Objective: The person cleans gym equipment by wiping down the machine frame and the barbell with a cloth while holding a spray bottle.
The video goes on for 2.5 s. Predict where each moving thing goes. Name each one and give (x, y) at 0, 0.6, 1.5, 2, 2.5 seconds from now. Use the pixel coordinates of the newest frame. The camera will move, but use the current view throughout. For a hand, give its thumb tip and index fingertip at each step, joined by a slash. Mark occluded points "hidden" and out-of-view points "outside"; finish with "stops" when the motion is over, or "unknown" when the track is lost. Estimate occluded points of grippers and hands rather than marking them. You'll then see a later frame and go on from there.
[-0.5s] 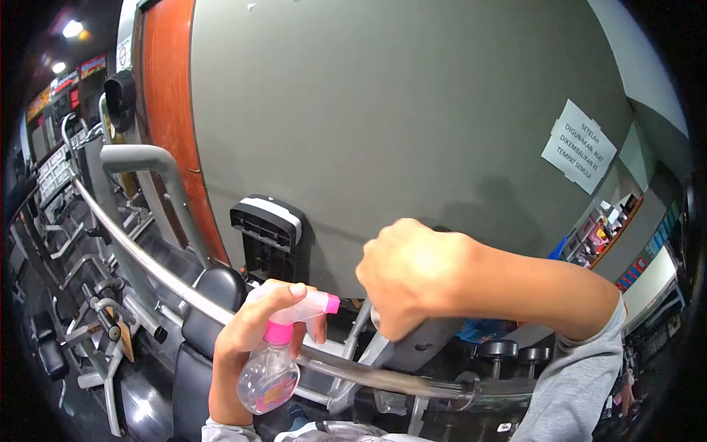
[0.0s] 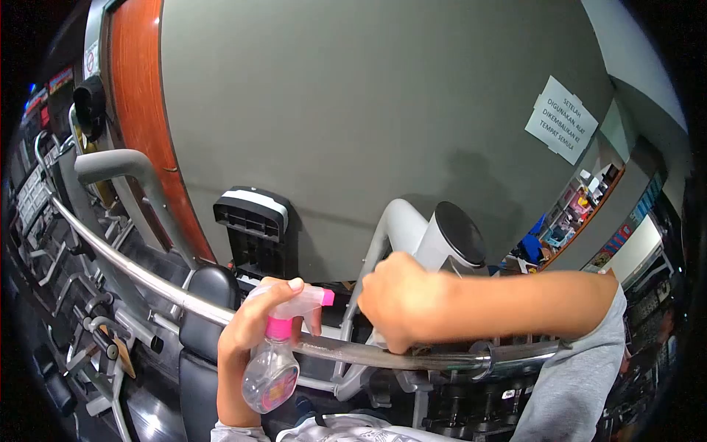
clear spray bottle with pink nozzle: (276, 351) (272, 351) (271, 352) (276, 356) (353, 400)
gray cleaning cloth: (378, 337) (419, 294) (410, 308) (433, 216) (455, 311)
left hand: (298, 279)/(321, 312) (309, 296)/(324, 328) (312, 301)/(321, 334) (296, 292)/(318, 317) (361, 341)/(367, 345)
right hand: (400, 325)/(394, 310) (393, 322)/(397, 311) (390, 343)/(395, 337) (451, 226)/(420, 206) (444, 313)/(433, 319)

